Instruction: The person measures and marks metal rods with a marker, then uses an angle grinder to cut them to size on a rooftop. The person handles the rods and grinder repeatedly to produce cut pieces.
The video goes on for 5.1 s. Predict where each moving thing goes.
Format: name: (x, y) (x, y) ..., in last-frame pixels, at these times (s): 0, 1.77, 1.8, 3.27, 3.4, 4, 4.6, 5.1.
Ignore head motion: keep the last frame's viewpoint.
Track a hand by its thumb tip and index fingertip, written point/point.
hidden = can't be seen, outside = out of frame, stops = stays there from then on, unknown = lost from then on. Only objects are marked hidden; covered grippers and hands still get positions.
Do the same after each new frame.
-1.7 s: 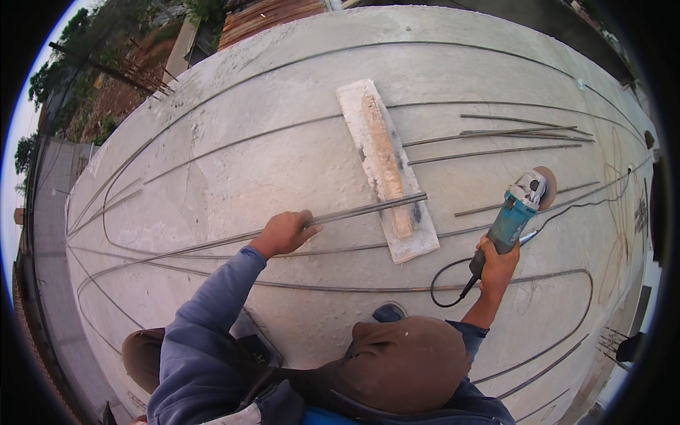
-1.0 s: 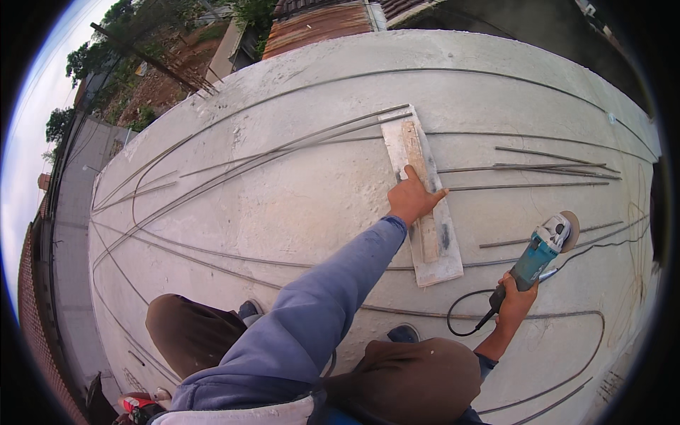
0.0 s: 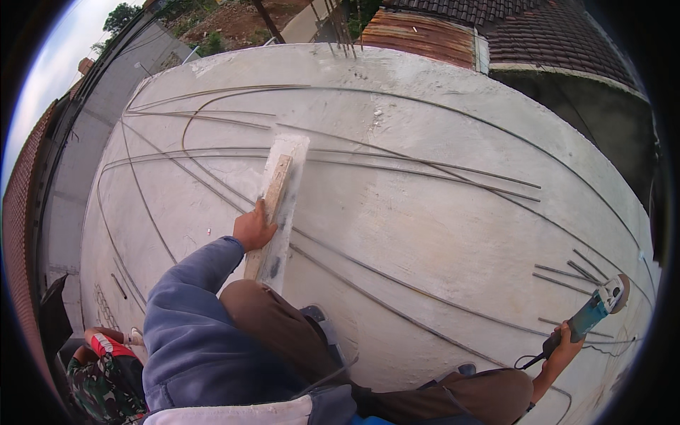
teal angle grinder: (592, 311) (516, 172) (512, 172) (337, 163) (346, 166) (371, 166) (371, 228) (331, 202)
cement-stained wooden float: (275, 210) (278, 224) (278, 224) (278, 224) (278, 224) (273, 215) (255, 193) (230, 169)
pair of long bent metal rods: (239, 152) (241, 151) (243, 151) (216, 195) (217, 193) (212, 193) (212, 193) (221, 184)
left hand: (274, 227)/(260, 202) (280, 163)/(278, 150) (281, 162)/(279, 150) (260, 205)/(257, 210) (259, 207)/(256, 211) (311, 208)/(324, 183) (301, 182)/(303, 162) (265, 187)/(259, 189)
right hand: (567, 325)/(571, 324) (477, 204)/(492, 206) (471, 206)/(487, 209) (305, 202)/(331, 200) (309, 206)/(335, 207) (332, 195)/(359, 197) (325, 248)/(355, 250) (290, 234)/(322, 227)

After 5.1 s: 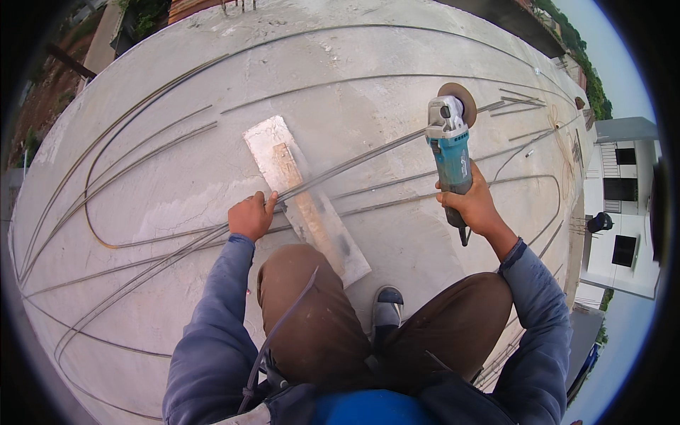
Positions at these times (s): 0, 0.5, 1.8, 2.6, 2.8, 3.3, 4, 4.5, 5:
teal angle grinder: (452, 152) (328, 192) (316, 194) (314, 190) (317, 191) stops
right hand: (439, 197)/(448, 174) (330, 229)/(346, 202) (316, 229)/(333, 206) stops

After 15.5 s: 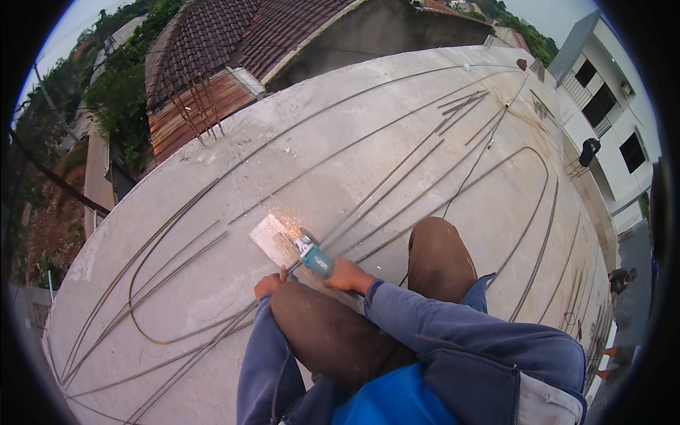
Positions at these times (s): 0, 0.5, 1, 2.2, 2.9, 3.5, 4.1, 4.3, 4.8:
teal angle grinder: (316, 258) (316, 259) (317, 260) (318, 258) (318, 259) (319, 257) (323, 255) (324, 247) (336, 224)
pair of long bent metal rods: (240, 317) (242, 316) (243, 316) (242, 315) (243, 315) (244, 314) (244, 313) (241, 317) (226, 326)
left hand: (285, 267)/(281, 283) (285, 267)/(281, 282) (285, 268)/(281, 283) (285, 267)/(281, 282) (285, 267)/(281, 282) (287, 266)/(283, 281) (287, 267)/(283, 283) (281, 266)/(274, 278) (347, 246)/(315, 230)
right hand: (326, 284)/(335, 272) (326, 285)/(333, 272) (326, 285)/(332, 272) (328, 284)/(335, 272) (327, 283)/(334, 273) (330, 281)/(336, 271) (332, 280)/(339, 265) (332, 273)/(338, 256) (336, 254)/(346, 237)

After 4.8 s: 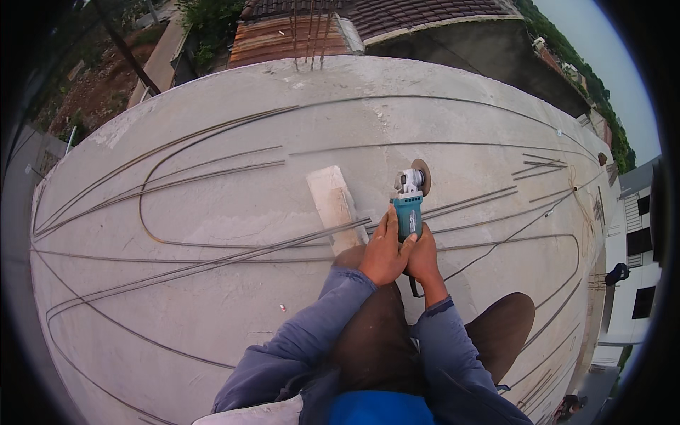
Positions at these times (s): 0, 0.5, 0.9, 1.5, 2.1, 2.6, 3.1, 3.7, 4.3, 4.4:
teal angle grinder: (408, 210) (421, 202) (399, 198) (397, 197) (378, 204) (410, 203) (502, 214) (546, 253) (513, 258) (517, 265)
cement-stained wooden float: (341, 215) (341, 215) (341, 215) (341, 215) (341, 215) (341, 215) (341, 215) (376, 226) (398, 207) (426, 197)
pair of long bent metal rods: (250, 254) (250, 254) (250, 254) (250, 254) (250, 254) (250, 254) (239, 246) (253, 184) hidden hidden
left hand: (413, 238)/(387, 206) (422, 233)/(397, 199) (406, 230)/(376, 197) (397, 221)/(375, 197) (355, 207)/(381, 206) (327, 217)/(328, 214) (299, 229)/(288, 225) (329, 223)/(308, 213) (332, 216)/(312, 196) (347, 203)/(338, 170)
right hand: (394, 239)/(409, 227) (402, 233)/(415, 219) (385, 233)/(402, 216) (378, 226)/(389, 212) (367, 243)/(377, 221) (403, 241)/(406, 224) (497, 252)/(503, 235) (537, 282)/(545, 271) (506, 276)/(514, 270) (509, 278)/(518, 275)

